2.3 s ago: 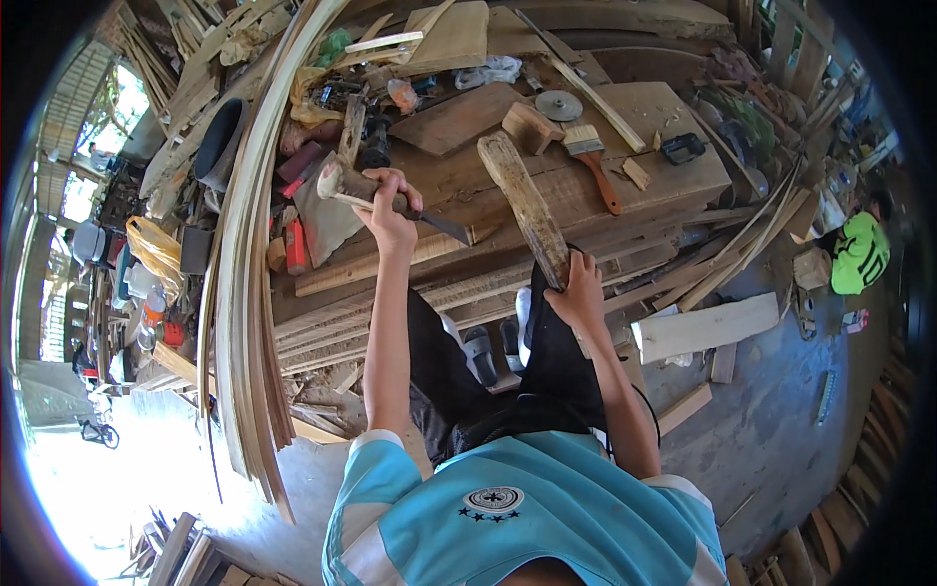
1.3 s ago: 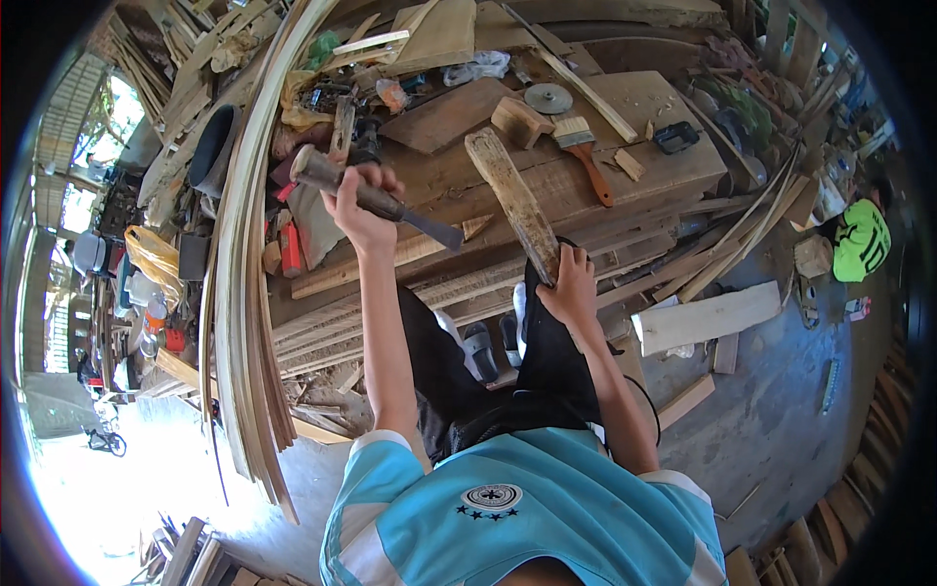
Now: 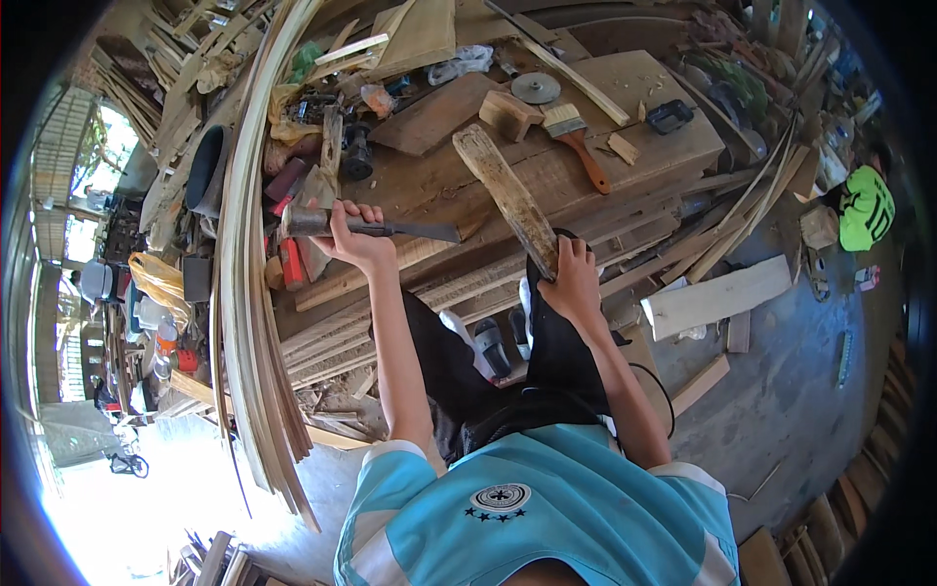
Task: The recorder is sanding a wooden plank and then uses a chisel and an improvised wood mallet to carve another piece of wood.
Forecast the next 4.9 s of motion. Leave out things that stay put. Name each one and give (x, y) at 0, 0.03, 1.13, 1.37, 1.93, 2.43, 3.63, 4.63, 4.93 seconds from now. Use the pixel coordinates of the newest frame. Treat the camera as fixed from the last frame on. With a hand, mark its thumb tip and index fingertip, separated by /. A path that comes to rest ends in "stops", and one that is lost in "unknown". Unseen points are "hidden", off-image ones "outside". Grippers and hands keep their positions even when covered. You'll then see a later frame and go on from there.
wooden-handled chisel: (366, 226) (367, 225) (394, 194) (401, 188) (427, 175) (404, 182) (382, 258) (379, 228) (376, 227)
rough wooden club mallet: (520, 217) (521, 217) (525, 180) (436, 89) (455, 99) (409, 151) (542, 264) (534, 269) (532, 269)
left hand: (335, 203)/(311, 200) (335, 202)/(311, 200) (408, 176)/(398, 184) (419, 175)/(408, 177) (448, 165)/(434, 166) (425, 173)/(415, 175) (350, 245)/(354, 256) (400, 198)/(388, 208) (391, 198)/(381, 207)
right hand: (545, 283)/(561, 237) (545, 283)/(561, 237) (528, 232)/(544, 177) (429, 186)/(411, 49) (457, 194)/(442, 43) (465, 212)/(438, 77) (542, 300)/(567, 255) (534, 305)/(558, 262) (533, 305)/(557, 262)

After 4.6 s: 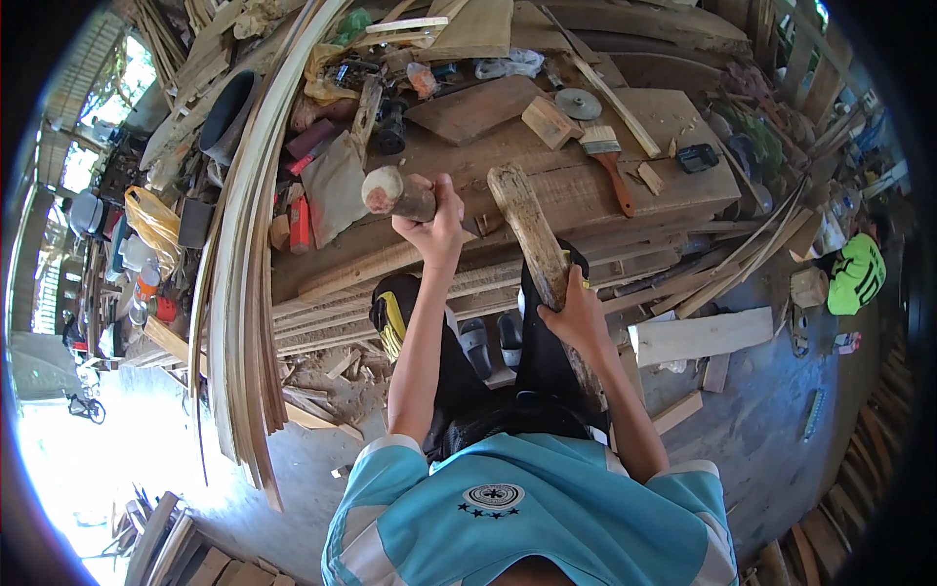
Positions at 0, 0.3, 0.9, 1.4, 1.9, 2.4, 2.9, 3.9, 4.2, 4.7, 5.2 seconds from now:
wooden-handled chisel: (417, 202) (413, 201) (458, 192) (440, 234) (433, 211) (438, 210) (435, 208) (398, 212) (393, 224) (397, 224) (413, 205)
rough wooden club mallet: (549, 275) (548, 275) (548, 276) (571, 273) stops
narrow wood strip with tapered end: (392, 259) (392, 259) (392, 259) (391, 253) (402, 241) (399, 245) (406, 241) stops
left hand: (445, 178)/(431, 185) (434, 175)/(423, 182) (486, 204)/(476, 193) (457, 242)/(439, 212) (454, 231)/(444, 198) (453, 230)/(443, 193) (451, 218)/(438, 192) (405, 192)/(398, 194) (387, 201)/(380, 208) (396, 205)/(387, 210) (426, 184)/(413, 185)
right hand: (543, 310)/(572, 272) (542, 310)/(572, 272) (544, 307)/(573, 271) (559, 295)/(568, 269) stops

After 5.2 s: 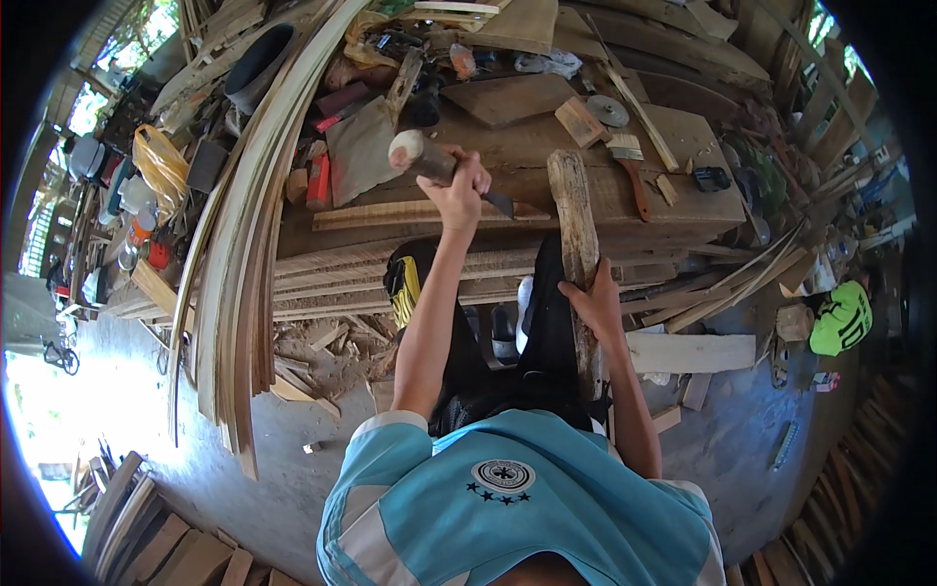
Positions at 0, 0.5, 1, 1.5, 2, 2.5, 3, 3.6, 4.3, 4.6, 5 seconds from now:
wooden-handled chisel: (451, 173) (454, 157) (499, 133) (485, 139) (516, 149) (537, 152) (478, 150) (495, 157) (538, 163) (569, 150) (589, 166)
rough wooden club mallet: (581, 261) (585, 257) (673, 53) (611, 93) (648, 81) (769, 112) (653, 222) (617, 264) stops
left hand: (467, 155)/(455, 153) (473, 142)/(463, 144) (523, 130)/(511, 141) (506, 130)/(498, 145) (539, 151)/(531, 155) (559, 153)/(548, 155) (503, 137)/(496, 144) (523, 148)/(517, 141) (566, 165)/(559, 158) (597, 167)/(593, 148) (607, 184)/(607, 167)
right hand: (565, 286)/(593, 264) (571, 283)/(594, 257) (616, 100)/outside (613, 153)/(636, 35) (657, 146)/(679, 23) (715, 129)/(756, 19) (630, 273)/(670, 213) (599, 279)/(622, 258) stops

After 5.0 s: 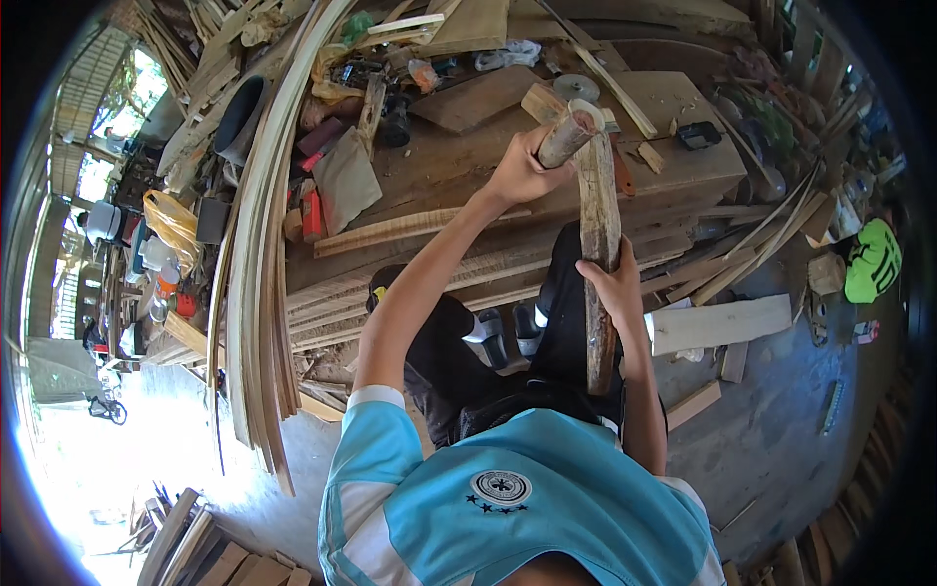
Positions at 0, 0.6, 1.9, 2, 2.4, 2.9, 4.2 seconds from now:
wooden-handled chisel: (549, 152) (510, 148) (514, 150) (497, 142) (535, 158) (405, 192) (417, 152)
rough wooden club mallet: (600, 246) (599, 245) (613, 182) (611, 193) (600, 193) (604, 265) (586, 270)
left hand: (571, 167)/(568, 149) (536, 154)/(526, 149) (530, 151)/(521, 150) (525, 153)/(517, 151) (557, 167)/(555, 143) (422, 180)/(404, 176) (428, 136)/(417, 131)
right hand: (582, 264)/(607, 236) (583, 264)/(607, 234) (626, 246)/(686, 167) (601, 266)/(646, 176) (628, 258)/(676, 170) (591, 314)/(628, 258) (579, 316)/(603, 263)

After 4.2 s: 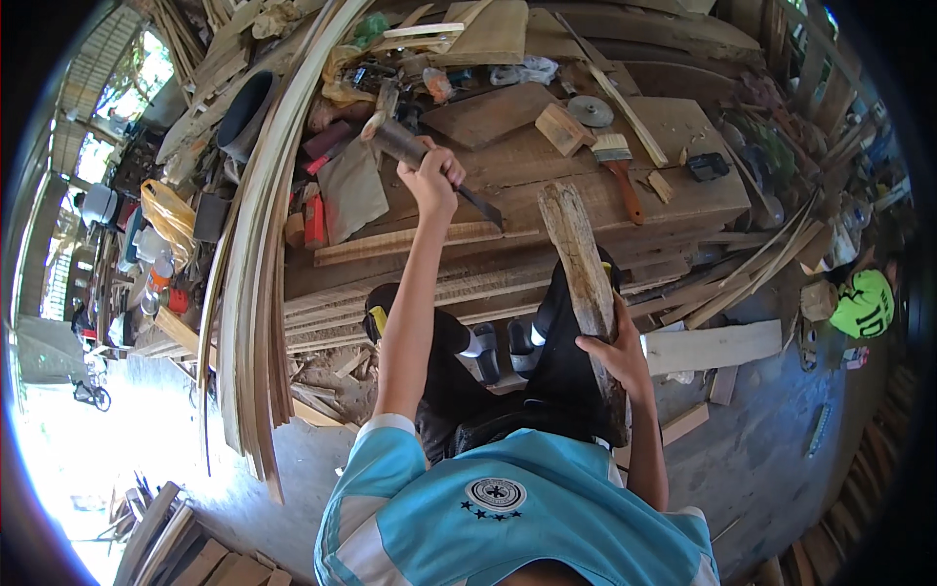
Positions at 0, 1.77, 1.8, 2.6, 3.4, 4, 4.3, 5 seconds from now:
wooden-handled chisel: (430, 167) (531, 150) (536, 152) (522, 139) (405, 200) (416, 201) (436, 192) (439, 190)
rough wooden club mallet: (590, 296) (685, 112) (649, 162) (690, 229) (605, 284) stops
left hand: (443, 151)/(432, 145) (546, 157)/(534, 160) (546, 157)/(533, 160) (537, 151)/(530, 146) (403, 174)/(383, 179) (426, 181)/(399, 177) (457, 177)/(435, 175) (462, 173)/(464, 181)
right hand: (581, 342)/(607, 289) (677, 156)/(721, 81) (673, 170)/(712, 95) (663, 273)/(709, 223) (593, 322)/(623, 273) stops

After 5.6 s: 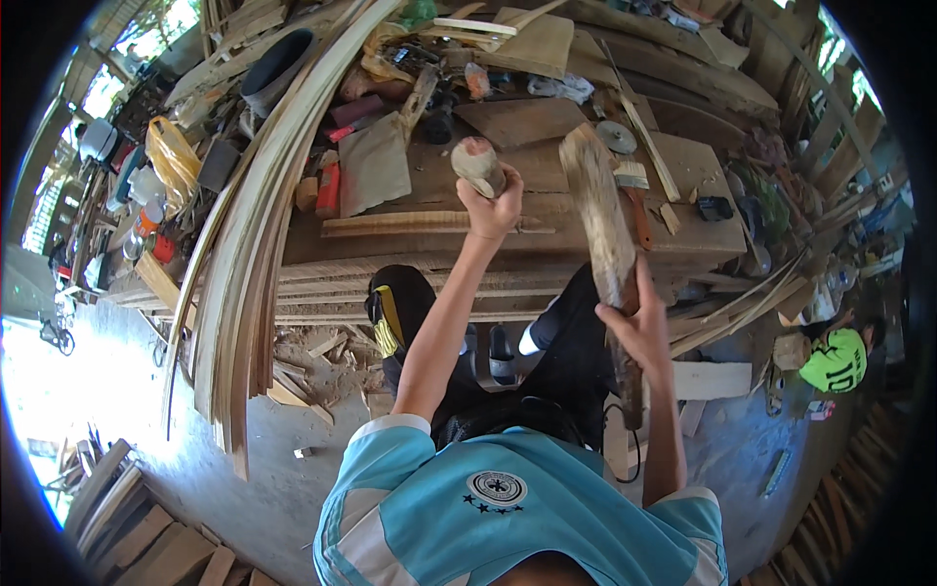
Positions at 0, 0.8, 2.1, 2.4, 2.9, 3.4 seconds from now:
rough wooden club mallet: (613, 264) (646, 124) (592, 287) (592, 261) (564, 176) (561, 171)
left hand: (509, 171)/(506, 174) (517, 173)/(513, 178) (509, 178)/(507, 156) (500, 183)/(495, 164) (478, 229)/(475, 212) (479, 230)/(477, 214)
right hand: (601, 305)/(636, 248) (618, 221)/(636, 73) (571, 316)/(613, 274) (579, 285)/(614, 247) (551, 192)/(570, 159) (692, 188)/(716, 181)

